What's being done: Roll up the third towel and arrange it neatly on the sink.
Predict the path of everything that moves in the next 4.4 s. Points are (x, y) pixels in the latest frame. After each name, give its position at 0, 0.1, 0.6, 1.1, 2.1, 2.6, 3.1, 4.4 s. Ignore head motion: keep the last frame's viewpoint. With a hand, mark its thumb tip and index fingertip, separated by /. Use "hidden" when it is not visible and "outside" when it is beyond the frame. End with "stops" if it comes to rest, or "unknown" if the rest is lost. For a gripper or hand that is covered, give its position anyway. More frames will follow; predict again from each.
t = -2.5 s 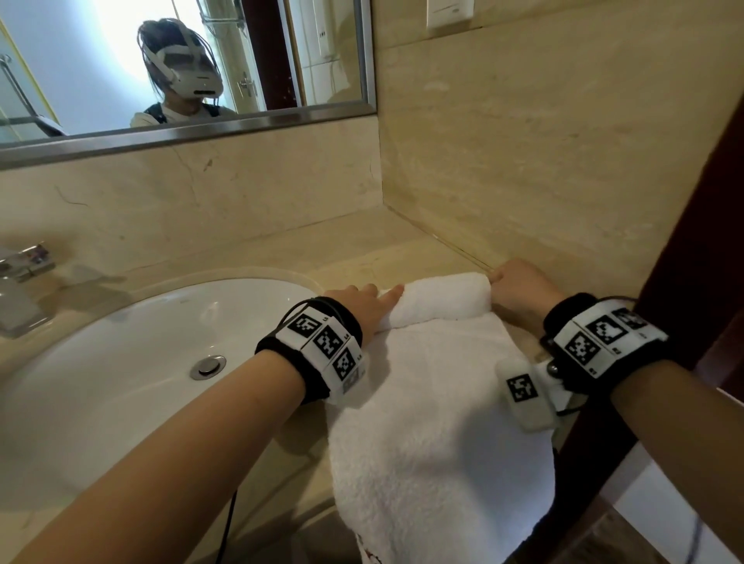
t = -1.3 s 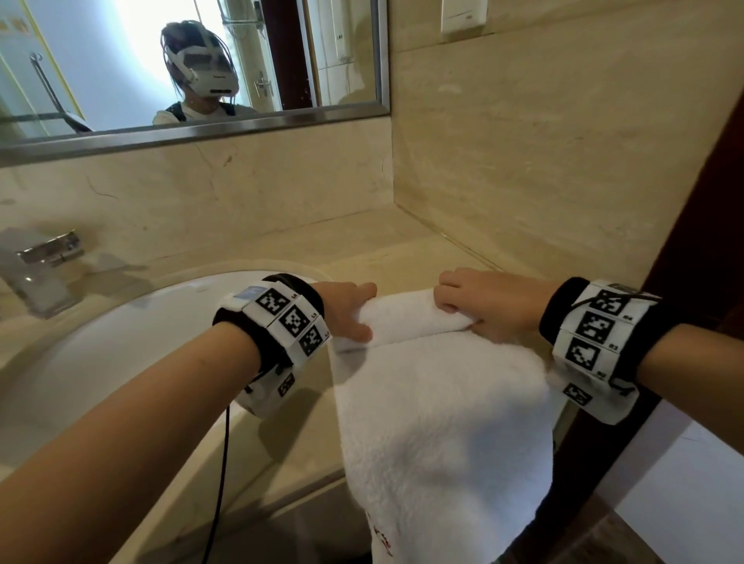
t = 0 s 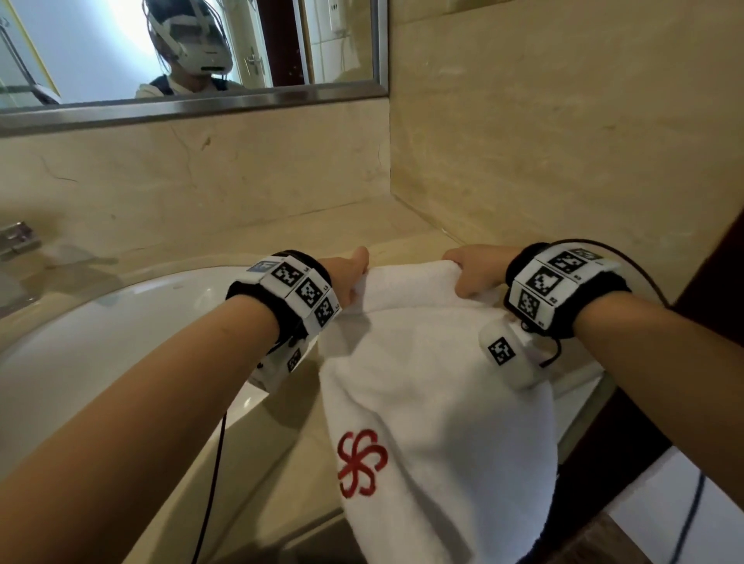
white towel with red logo: (430, 384) (430, 368) (433, 354) (430, 355) (428, 367) (425, 374) (422, 383) (409, 357)
left hand: (357, 293)/(354, 269) (361, 285)/(358, 263) (357, 281)/(359, 257) (362, 281)/(366, 257) (392, 515)/(417, 442) (348, 503)/(347, 518) (347, 538)/(330, 527) (336, 262)/(338, 255)
right hand: (462, 289)/(446, 276) (460, 282)/(447, 269) (488, 256)/(491, 261) (469, 277)/(479, 275) (508, 522)/(491, 460) (500, 505)/(503, 460) (517, 522)/(541, 530) (472, 252)/(474, 244)

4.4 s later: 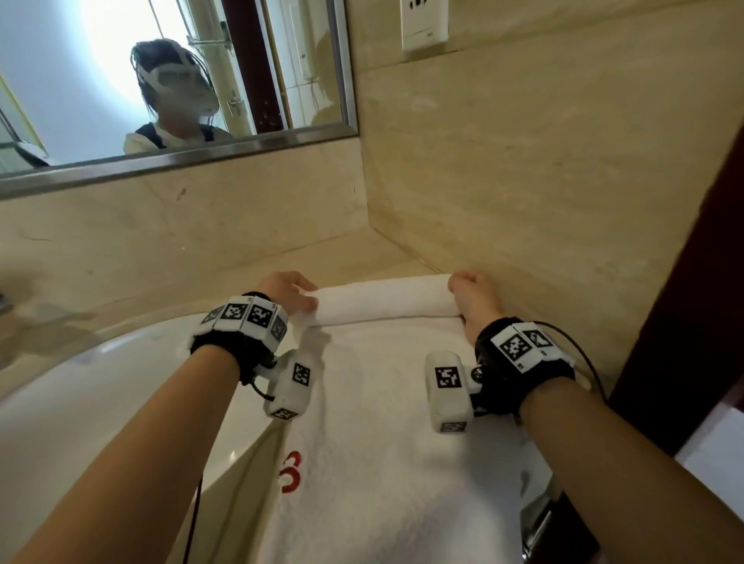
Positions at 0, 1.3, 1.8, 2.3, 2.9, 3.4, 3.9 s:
white towel with red logo: (393, 395) (394, 405) (394, 414) (394, 429) (394, 437) (390, 436) (393, 430)
left hand: (313, 303)/(315, 296) (313, 317)/(320, 295) (308, 338)/(315, 326) (298, 345)/(308, 344) (294, 344)/(301, 324) (290, 354)/(296, 344) (295, 356)/(302, 341)
right hand: (447, 283)/(448, 276) (451, 317)/(429, 298) (457, 341)/(431, 318) (472, 340)/(449, 325) (469, 333)/(482, 348) (446, 323)/(457, 338) (451, 327)/(463, 333)

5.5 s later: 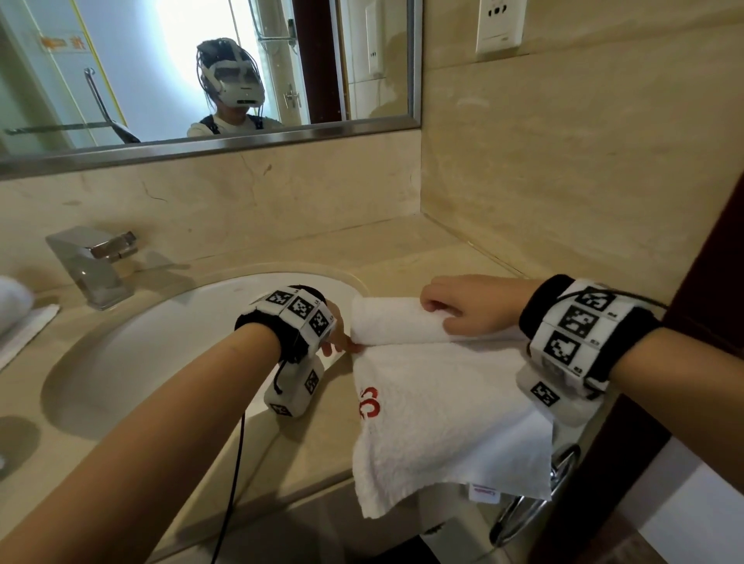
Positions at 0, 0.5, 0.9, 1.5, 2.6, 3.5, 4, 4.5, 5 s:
white towel with red logo: (439, 378) (447, 380) (450, 381) (438, 349) (440, 342) (448, 346) (447, 353) (445, 364) (404, 334)
left hand: (347, 346)/(333, 347) (384, 334)/(389, 314) (384, 346)/(384, 322) (370, 332)/(387, 291) (373, 355)/(395, 285) (370, 322)/(381, 294) (383, 319)/(378, 320) (380, 381)/(384, 331) (357, 340)/(337, 296)
right hand: (443, 322)/(428, 312) (481, 308)/(446, 316) (496, 328)/(469, 309) (476, 319)/(469, 292) (483, 330)/(467, 282) (500, 321)/(486, 302) (500, 344)/(490, 310) (497, 350)/(481, 311) (408, 327)/(392, 281)

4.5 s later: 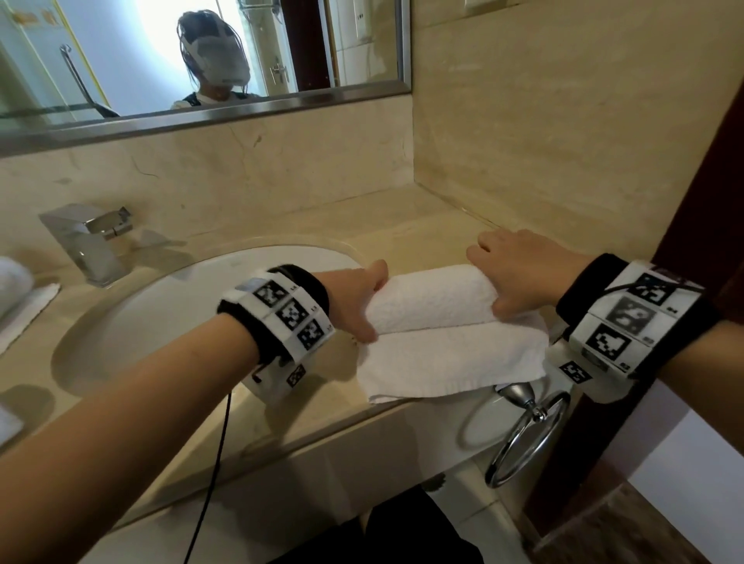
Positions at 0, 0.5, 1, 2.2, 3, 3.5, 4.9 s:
white towel with red logo: (439, 320) (400, 295) (398, 296) (438, 303) (433, 307) (435, 310) (441, 317)
left hand: (377, 337)/(380, 291) (354, 303)/(333, 262) (347, 311)/(327, 280) (364, 321)/(386, 270) (380, 309)/(394, 268) (356, 309)/(358, 283) (377, 344)/(371, 304)
right hand: (489, 304)/(473, 268) (403, 287)/(386, 243) (405, 291)/(392, 256) (504, 318)/(477, 276) (498, 317)/(502, 287) (515, 326)/(497, 294) (504, 272)/(494, 278)

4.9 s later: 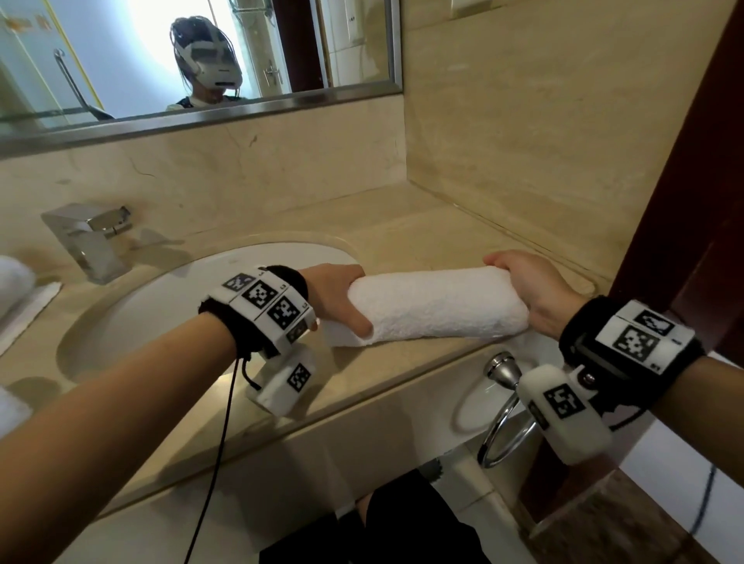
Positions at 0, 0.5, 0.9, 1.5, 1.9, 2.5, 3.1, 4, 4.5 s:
white towel with red logo: (432, 305) (424, 303) (414, 289) (407, 292) (406, 292) (404, 291) (357, 305) (73, 461) outside
thick rolled white towel: (10, 412) (10, 412) (10, 412) (10, 412) (10, 412) (10, 412) (10, 412) (10, 412) outside
left hand: (372, 330)/(365, 294) (345, 289)/(344, 281) (348, 301)/(343, 294) (321, 302)/(338, 290) (314, 302)/(329, 290) (236, 301)/(252, 295) (125, 331)/(139, 328) outside outside
right hand: (491, 261)/(482, 267) (499, 276)/(511, 292) (465, 251)/(485, 261) (468, 252)/(481, 263) (469, 243)/(473, 252) (323, 254)/(316, 262) (370, 341)/(344, 313) (48, 494)/outside outside

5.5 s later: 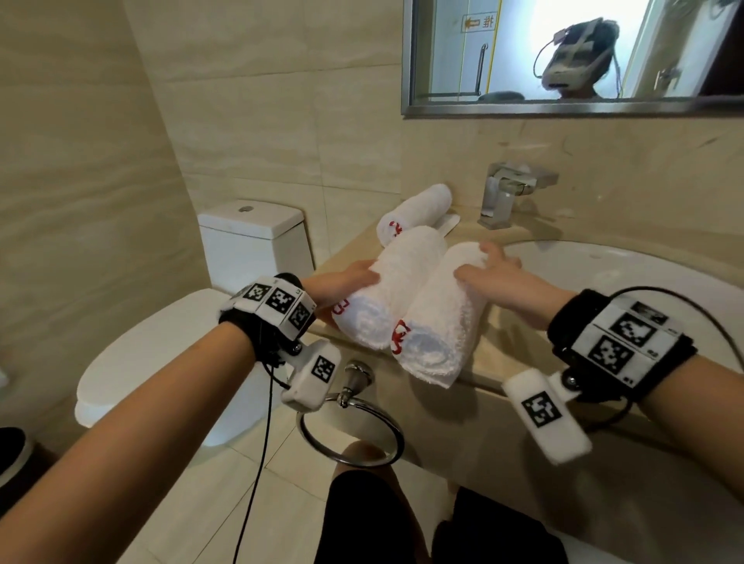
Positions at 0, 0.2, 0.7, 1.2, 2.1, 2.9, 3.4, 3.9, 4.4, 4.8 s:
white towel with red logo: (444, 316) (461, 327) (472, 315) (472, 315) (463, 316) (435, 285) (438, 278) (446, 253) (451, 237) (455, 223)
thick rolled white towel: (389, 285) (408, 288) (417, 284) (414, 287) (414, 287) (394, 260) (393, 259) (404, 237) (413, 223) (418, 212)
small rolled white towel: (416, 213) (416, 213) (416, 213) (417, 217) (396, 238) (359, 251) (357, 253) (366, 237) (383, 224) (391, 214)
left hand: (380, 276)/(377, 268) (401, 281)/(399, 269) (409, 273)/(407, 257) (415, 211)/(398, 205) (392, 226)/(394, 215) (343, 251)/(351, 228) (347, 257)/(340, 232) (371, 233)/(361, 216) (382, 216)/(375, 199) (391, 203)/(384, 189)
right hand: (457, 271)/(476, 244) (437, 272)/(451, 239) (449, 252)/(435, 237) (469, 251)/(520, 237) (460, 253)/(507, 234) (436, 233)/(474, 216) (440, 241)/(470, 227) (447, 220)/(473, 209) (447, 209)/(476, 197) (451, 197)/(474, 188)

